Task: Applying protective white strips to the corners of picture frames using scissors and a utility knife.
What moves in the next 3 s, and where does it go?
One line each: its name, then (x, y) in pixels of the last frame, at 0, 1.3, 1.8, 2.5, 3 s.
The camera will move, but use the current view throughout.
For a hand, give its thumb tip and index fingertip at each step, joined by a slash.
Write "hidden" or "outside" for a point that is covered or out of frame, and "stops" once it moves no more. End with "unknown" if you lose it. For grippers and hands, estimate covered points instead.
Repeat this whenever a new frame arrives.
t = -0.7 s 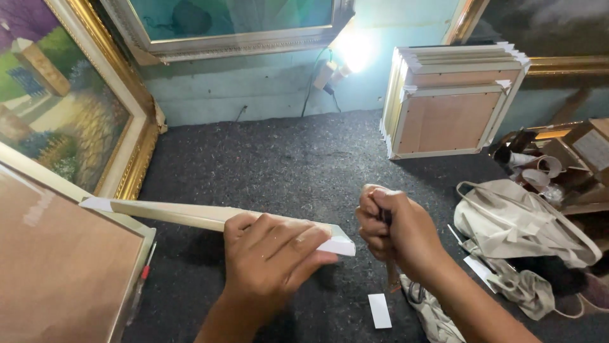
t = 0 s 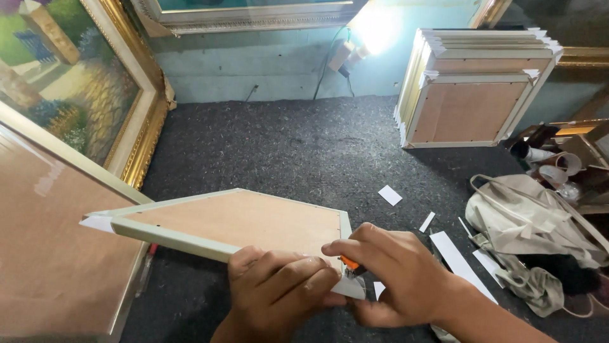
pale green picture frame with brown backing: (238, 227) (297, 243) (295, 233) (271, 220) (271, 220)
small orange and metal hand tool: (350, 264) (412, 227) (413, 259) (361, 261) (353, 274)
left hand: (344, 298)/(332, 275) (390, 276)/(388, 258) (358, 285)/(369, 277) (372, 290)/(372, 285) (361, 296)/(360, 300)
right hand: (349, 296)/(328, 247) (387, 247)/(379, 221) (403, 268)/(399, 248) (363, 266)/(363, 261) (367, 273)/(362, 274)

